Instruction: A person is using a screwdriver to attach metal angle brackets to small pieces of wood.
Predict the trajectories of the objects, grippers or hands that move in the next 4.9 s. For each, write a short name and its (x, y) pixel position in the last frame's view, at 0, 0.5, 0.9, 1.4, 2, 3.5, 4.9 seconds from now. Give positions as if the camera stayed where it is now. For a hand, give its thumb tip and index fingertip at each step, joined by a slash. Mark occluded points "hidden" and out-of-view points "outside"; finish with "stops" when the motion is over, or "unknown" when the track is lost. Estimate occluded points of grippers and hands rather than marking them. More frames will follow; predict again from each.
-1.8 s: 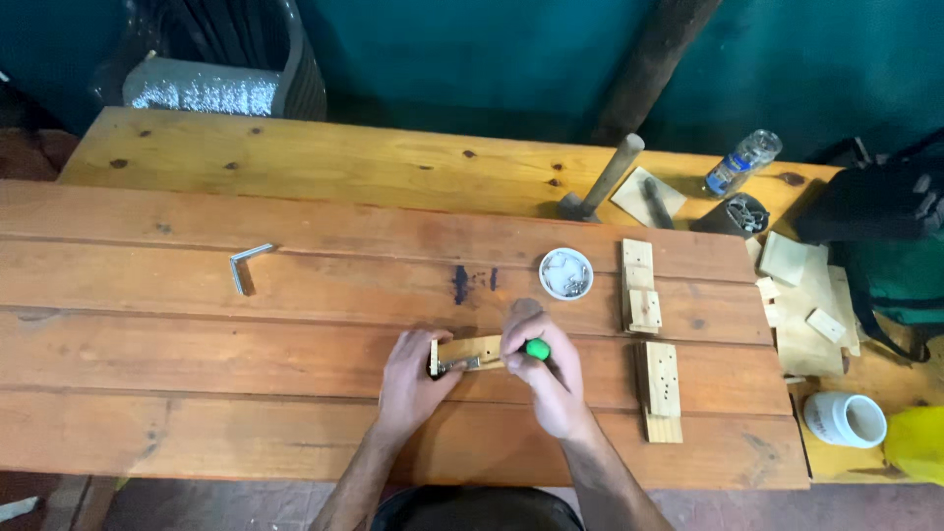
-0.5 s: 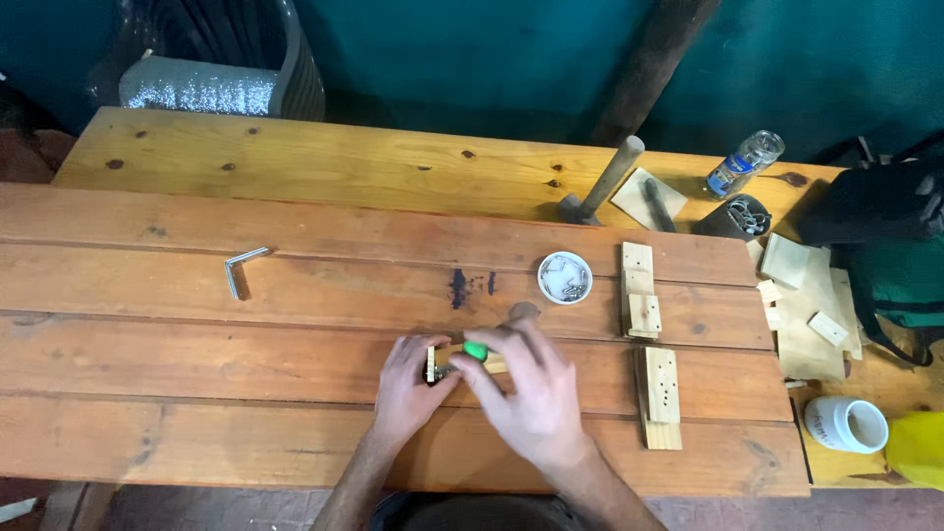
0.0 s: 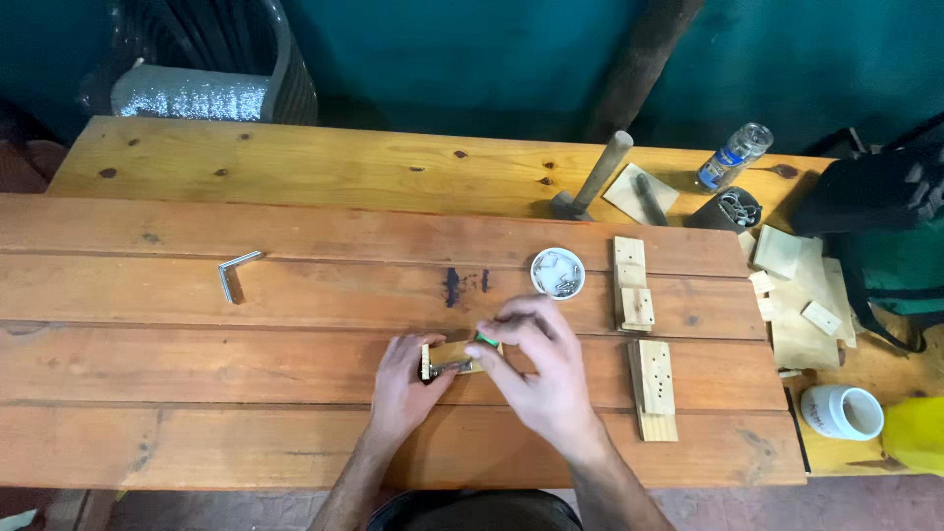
green-handled screwdriver: (484, 342) (494, 375) (487, 363) (493, 362) (488, 358) (510, 365) (491, 358)
right hand: (469, 348)/(483, 335) (481, 383)/(476, 362) (484, 368)/(481, 343) (495, 365)/(490, 339) (504, 356)/(473, 333) (501, 362)/(493, 318) (501, 359)/(485, 343)

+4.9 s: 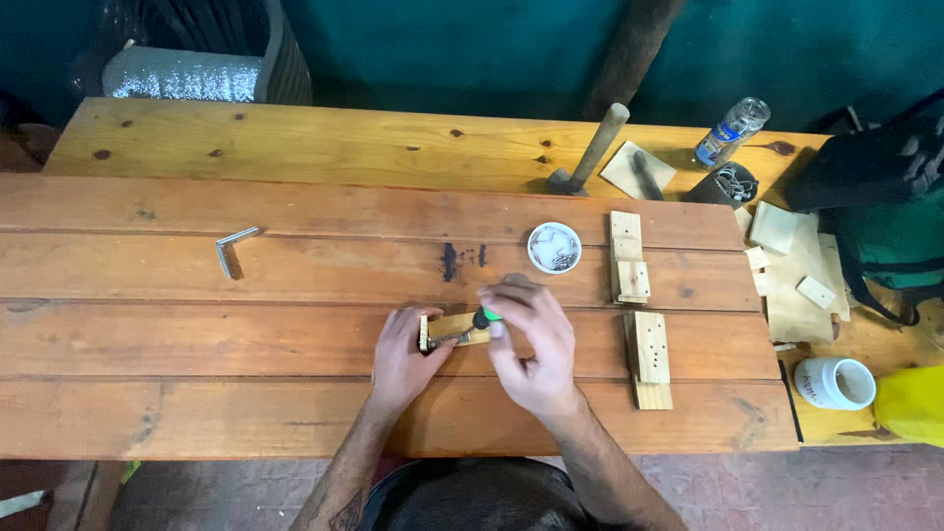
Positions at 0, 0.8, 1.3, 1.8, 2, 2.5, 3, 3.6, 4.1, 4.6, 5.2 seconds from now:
green-handled screwdriver: (484, 317) (487, 315) (492, 316) (480, 332) (473, 333) (540, 267) (475, 348) (489, 342) (486, 336) (509, 316) (492, 323)
left hand: (453, 343)/(441, 315) (453, 341)/(440, 315) (451, 342)/(441, 315) (447, 346)/(441, 314) (447, 341)/(441, 312) (451, 342)/(441, 314) (444, 343)/(438, 314) (443, 350)/(439, 296) (448, 351)/(438, 295) (446, 346)/(434, 295) (445, 348)/(438, 304)
right hand: (493, 318)/(477, 302) (502, 317)/(485, 300) (487, 325)/(481, 299) (472, 337)/(473, 328) (468, 338)/(470, 329) (534, 270)/(521, 254) (465, 353)/(458, 337) (480, 346)/(478, 339) (479, 341)/(478, 335) (495, 325)/(489, 286) (475, 334)/(477, 298)

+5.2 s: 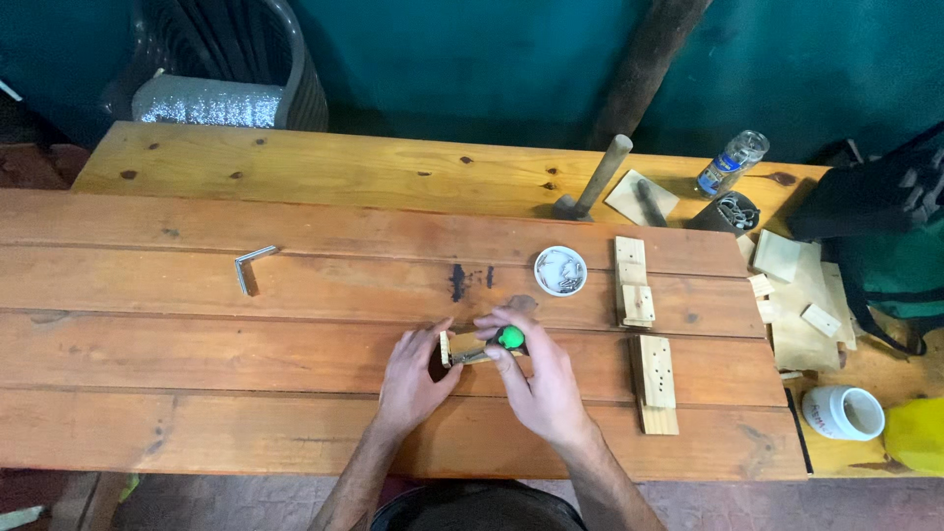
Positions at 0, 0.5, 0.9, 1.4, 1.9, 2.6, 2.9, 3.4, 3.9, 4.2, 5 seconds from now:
green-handled screwdriver: (507, 339) (510, 341) (510, 336) (497, 330) (493, 329) (490, 319) (492, 322) (501, 316) (485, 326) (485, 326) (526, 317)
right hand: (491, 350)/(494, 315) (495, 351)/(498, 317) (486, 343)/(507, 300) (483, 329)/(489, 313) (481, 331)/(482, 315) (478, 319)/(488, 307) (499, 318)/(486, 308) (520, 311)/(491, 296) (493, 327)/(471, 303) (497, 326)/(469, 298) (533, 319)/(498, 301)

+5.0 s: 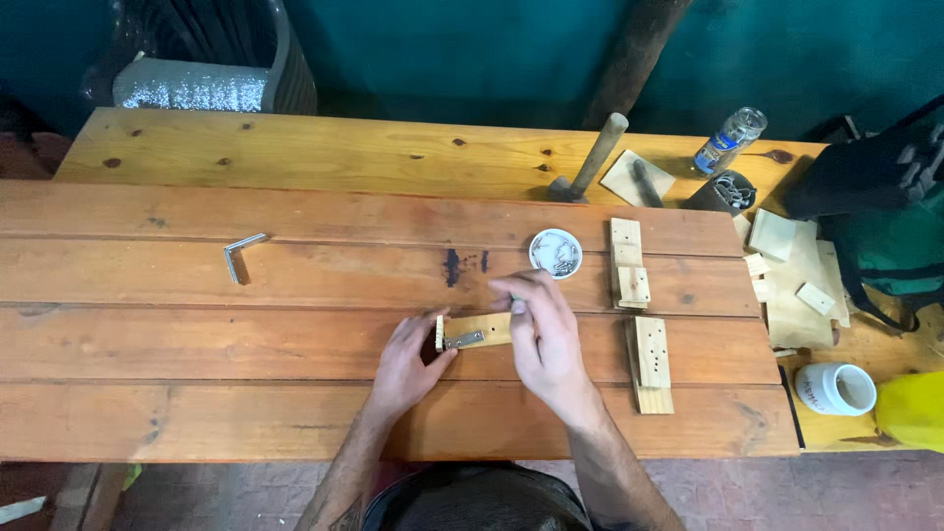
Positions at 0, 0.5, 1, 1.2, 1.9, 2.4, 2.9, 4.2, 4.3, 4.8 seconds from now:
green-handled screwdriver: (516, 301) (476, 340) (553, 264) (561, 254) (521, 351) (609, 374) (664, 362) (680, 361) (671, 361) (657, 362)
rectangular wood plank: (479, 329) (488, 318) (480, 329) (481, 328) (500, 334) (597, 354) (599, 366) stops
small wood block: (440, 332) (439, 333) (441, 334) (434, 333) (418, 326) stops
metal angle bracket: (463, 341) (448, 344) (462, 340) (465, 344) (442, 346) stops
wood plank with many holes: (652, 353) (652, 353) (652, 353) (652, 353) (652, 353) (652, 353) (647, 343) (669, 346) (663, 345) (647, 334)
left hand: (456, 349)/(446, 314) (453, 352)/(447, 314) (457, 353)/(448, 307) (452, 346)/(441, 304) (426, 332)/(415, 294) (425, 332)/(417, 298) (424, 332)/(418, 301) stops
right hand: (524, 303)/(488, 286) (464, 349)/(467, 339) (552, 265)/(556, 265) (552, 259)/(556, 253) (504, 364)/(506, 332) (582, 378)/(605, 357) (631, 362)/(661, 351) (646, 358)/(673, 350) (640, 360)/(665, 352) (625, 363)/(652, 349)

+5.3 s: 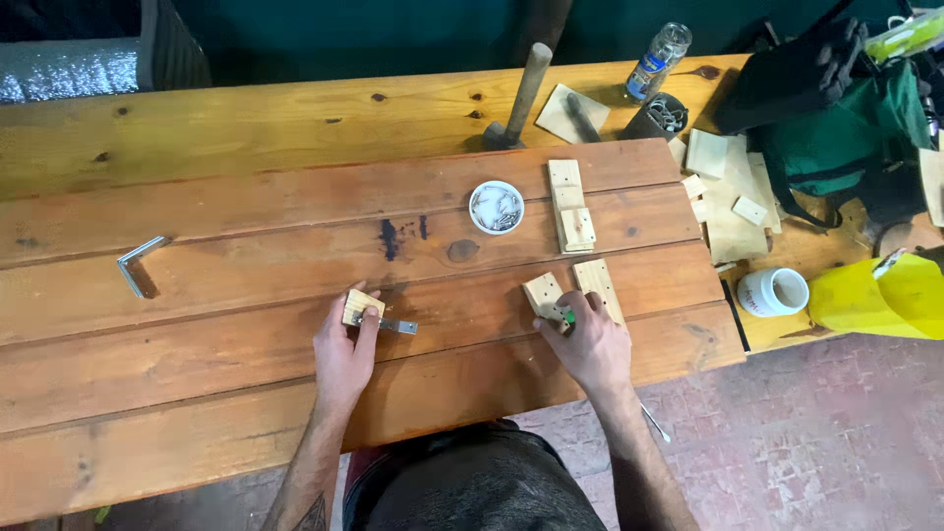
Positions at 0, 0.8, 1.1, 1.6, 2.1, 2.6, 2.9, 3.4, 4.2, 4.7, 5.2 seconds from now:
green-handled screwdriver: (571, 319) (568, 315) (566, 315) (626, 290) (620, 292) (525, 330) (446, 351) (449, 322) (478, 273) (469, 266) (446, 245)
rectangular wood plank: (555, 309) (550, 300) (551, 302) (601, 280) (599, 280) (607, 284) stops
small wood block: (364, 308) (366, 309) (366, 309) (367, 309) (365, 310) (389, 328) (393, 360) (420, 322) stops
metal angle bracket: (395, 326) (396, 325) (397, 326) (398, 326) (397, 327) (379, 358) (375, 380) (419, 314) stops
wood plank with many holes: (547, 301) (599, 323) stops
left hand: (375, 311)/(367, 285) (377, 309)/(370, 287) (376, 311)/(370, 287) (375, 310)/(371, 286) (375, 310)/(370, 288) (388, 332)/(370, 297) (398, 351)/(395, 328) (408, 349)/(396, 308) (408, 342)/(400, 314) stops
right hand: (542, 325)/(561, 309) (538, 324)/(566, 310) (546, 329)/(566, 311) (598, 300)/(622, 288) (589, 297)/(618, 291) (506, 332)/(508, 316) (416, 354)/(385, 335) (440, 343)/(435, 307) (454, 274)/(452, 255) (442, 268)/(449, 249) (421, 244)/(433, 207)

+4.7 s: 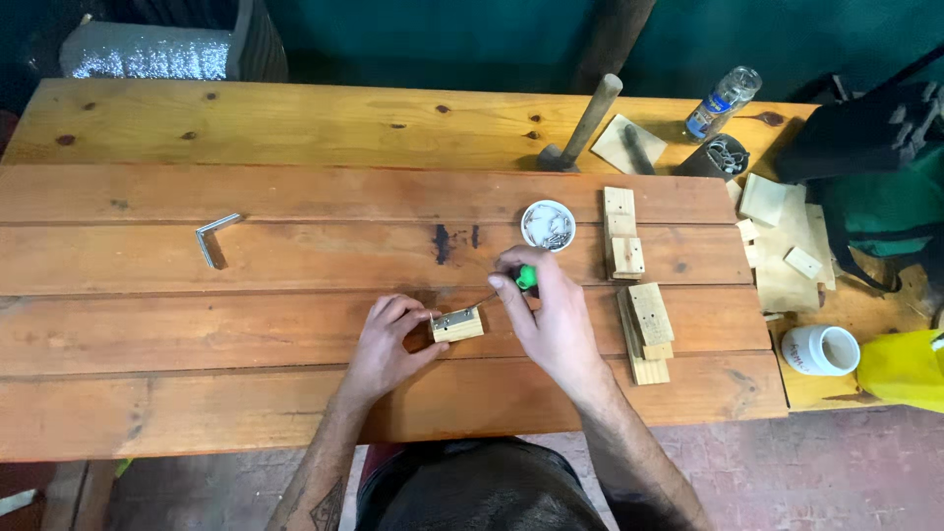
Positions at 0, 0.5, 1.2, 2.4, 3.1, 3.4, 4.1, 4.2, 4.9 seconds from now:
green-handled screwdriver: (521, 279) (504, 255) (504, 259) (512, 259) (510, 277) (512, 271) (505, 273) (510, 262) (513, 272)
right hand: (495, 277)/(504, 259) (480, 251)/(496, 217) (512, 253)/(513, 235) (518, 256)/(514, 229) (513, 271)/(503, 253) (533, 265)/(507, 242) (512, 263)/(500, 241) (518, 258)/(511, 225) (517, 261)/(512, 244)

